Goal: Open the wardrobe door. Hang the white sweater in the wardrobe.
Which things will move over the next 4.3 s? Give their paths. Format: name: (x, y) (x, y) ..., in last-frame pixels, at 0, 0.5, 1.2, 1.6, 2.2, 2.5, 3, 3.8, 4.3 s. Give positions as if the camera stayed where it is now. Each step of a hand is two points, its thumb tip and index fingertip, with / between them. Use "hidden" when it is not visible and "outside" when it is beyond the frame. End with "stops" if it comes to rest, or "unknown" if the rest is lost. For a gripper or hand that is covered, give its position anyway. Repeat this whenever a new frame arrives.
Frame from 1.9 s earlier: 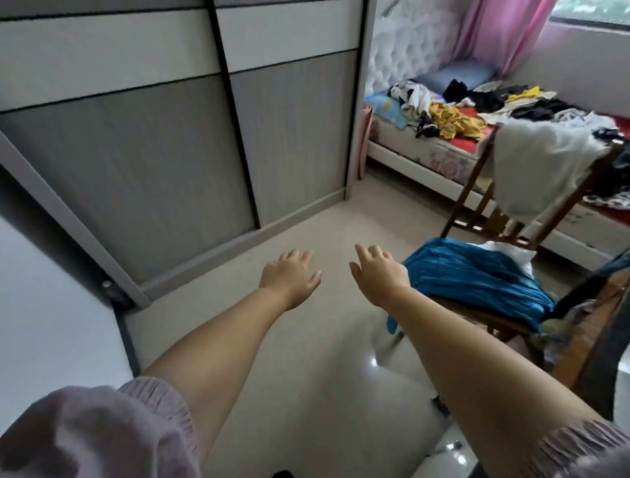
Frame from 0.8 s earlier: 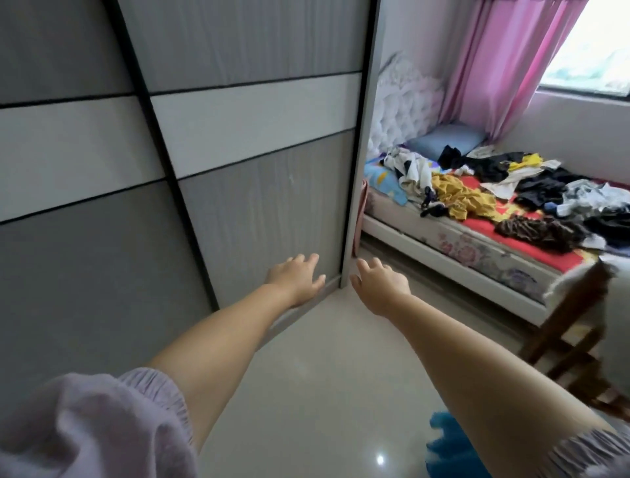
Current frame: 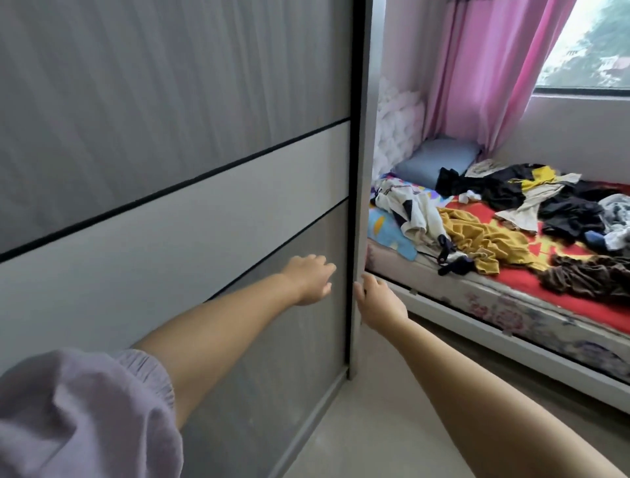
gray sliding wardrobe door with white stripe: (197, 237) (238, 210) (245, 219) (193, 243) outside outside outside outside hidden
left hand: (332, 280)/(328, 266) (338, 221)/(346, 207) (340, 211)/(348, 199) (313, 229)/(311, 220) (195, 308)/(196, 316) (109, 364)/(115, 375) outside/(11, 468) (97, 381)/(91, 387) (362, 288)/(354, 289)
right hand: (356, 279)/(363, 272) (338, 229)/(352, 220) (332, 230)/(348, 224) (307, 251)/(316, 246) (206, 332)/(213, 334) (142, 383)/(149, 385) outside/(59, 469) (140, 360)/(132, 356) (399, 302)/(401, 297)

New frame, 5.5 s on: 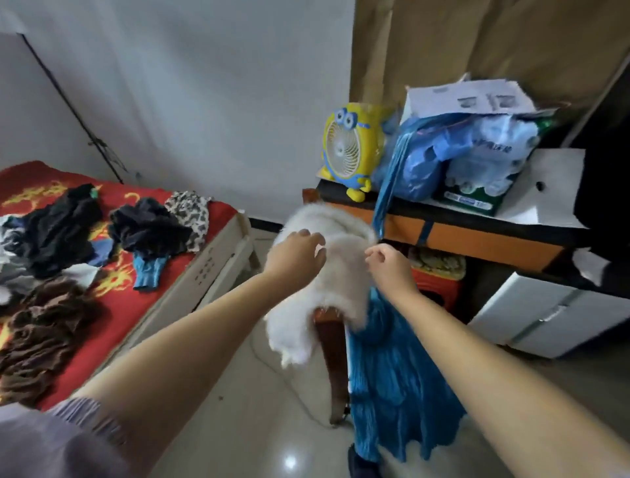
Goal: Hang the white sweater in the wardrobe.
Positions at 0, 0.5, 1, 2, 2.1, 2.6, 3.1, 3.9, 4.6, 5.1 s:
fluffy white sweater: (320, 281) (322, 290) (323, 245) outside outside outside hidden hidden hidden hidden
left hand: (322, 246)/(323, 239) (361, 249)/(358, 231) (310, 207)/(309, 198) outside unknown
right hand: (373, 255)/(364, 260) (366, 282)/(348, 293) (344, 179)/(333, 177) outside outside unknown

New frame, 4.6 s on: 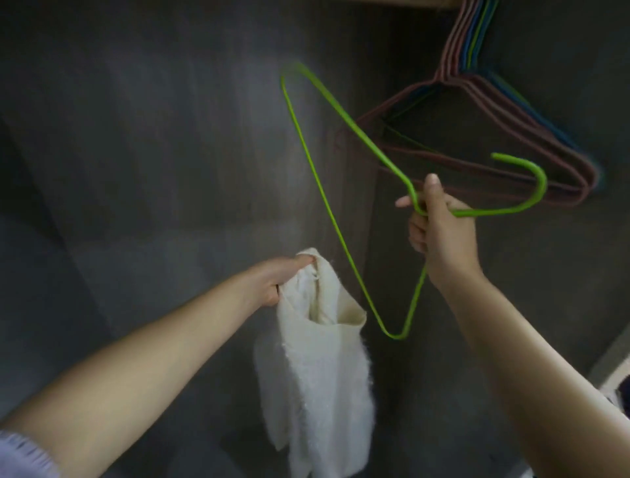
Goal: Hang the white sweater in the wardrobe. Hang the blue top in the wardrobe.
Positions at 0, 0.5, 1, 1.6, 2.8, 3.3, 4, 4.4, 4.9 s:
fluffy white sweater: (320, 375) (285, 421) (345, 462) (377, 450) (197, 337) outside outside outside hidden
lime green hanger: (379, 212) (265, 296) (292, 378) (310, 345) (83, 155) outside outside hidden hidden
left hand: (314, 263)/(318, 273) (282, 270)/(284, 287) (251, 288)/(251, 292) (287, 285)/(292, 288) (150, 212)/(154, 190) outside outside (241, 323)/(254, 309) outside
right hand: (431, 175)/(403, 201) (354, 276)/(344, 317) (345, 365)/(366, 438) (324, 335)/(321, 360) (74, 140)/(27, 135) outside (25, 117)/(48, 103) (301, 322)/(303, 308) outside

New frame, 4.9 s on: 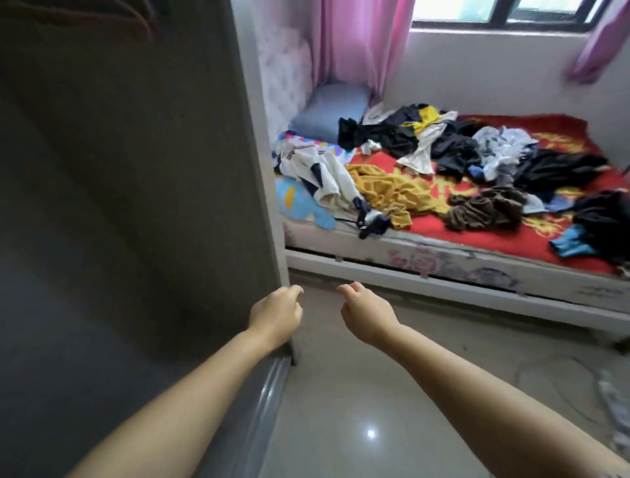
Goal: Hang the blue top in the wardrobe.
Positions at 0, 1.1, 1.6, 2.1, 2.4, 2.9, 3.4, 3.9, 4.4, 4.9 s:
blue sleeveless top: hidden outside outside outside outside outside (514, 438) (396, 352) (351, 311) (225, 272)
left hand: (295, 300)/(302, 288) outside outside outside outside outside (534, 358)/(532, 356) (460, 238)/(438, 232) (281, 304)/(288, 323) (64, 153)/(88, 160)
right hand: (346, 299)/(339, 286) outside outside outside outside outside (625, 375)/outside (434, 246)/(422, 259) (366, 163)/(361, 168) (220, 125)/(200, 135)

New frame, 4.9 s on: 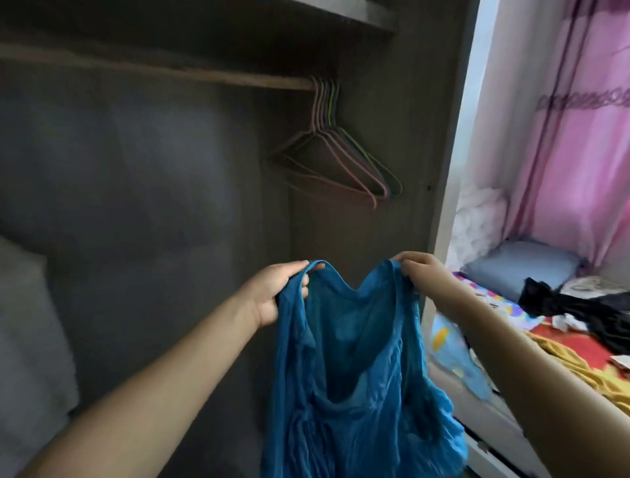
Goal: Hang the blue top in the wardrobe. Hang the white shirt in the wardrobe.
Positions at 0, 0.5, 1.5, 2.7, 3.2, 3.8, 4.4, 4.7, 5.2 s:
blue sleeveless top: (354, 379) (279, 321) (240, 347) (242, 355) (151, 329) outside outside stops
pink hanger: (327, 169) (319, 160) (255, 202) (262, 282) (160, 248) outside outside hidden hidden
left hand: (308, 261)/(318, 270) (282, 235)/(290, 237) (213, 255)/(220, 260) (160, 276)/(169, 282) (169, 245)/(176, 252) outside (4, 222)/(7, 188) (243, 292)/(246, 291) outside
right hand: (400, 268)/(384, 272) (352, 174)/(348, 156) (311, 209)/(309, 238) (256, 259)/(271, 284) (113, 214)/(99, 220) outside (51, 203)/(61, 187) (282, 296)/(279, 298) outside

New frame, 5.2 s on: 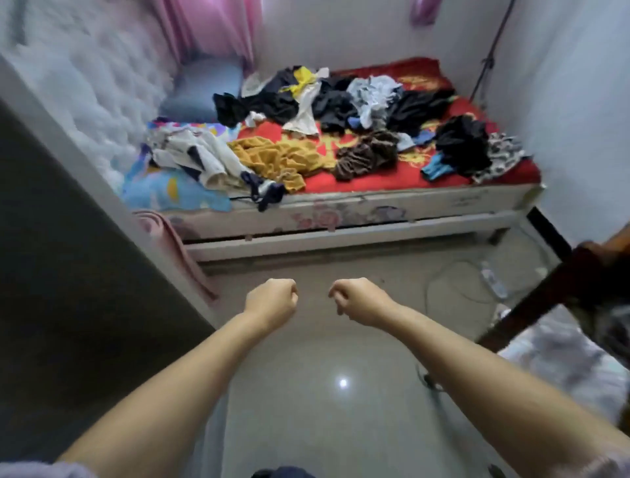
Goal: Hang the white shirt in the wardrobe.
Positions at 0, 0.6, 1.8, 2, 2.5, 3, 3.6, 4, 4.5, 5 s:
thin white shirt: (561, 360) (561, 360) (567, 395) (593, 395) (620, 389) (483, 451) (259, 452) (156, 371) (151, 316) (147, 269)
left hand: (292, 290)/(297, 295) (586, 418)/(574, 428) (581, 377)/(580, 376) (602, 375)/(607, 375) unknown
right hand: (338, 291)/(330, 299) outside (583, 365)/(573, 377) (600, 366)/(588, 376) outside/(622, 357) (507, 438)/(461, 415) (217, 461)/(195, 430) (148, 284)/(141, 282) unknown

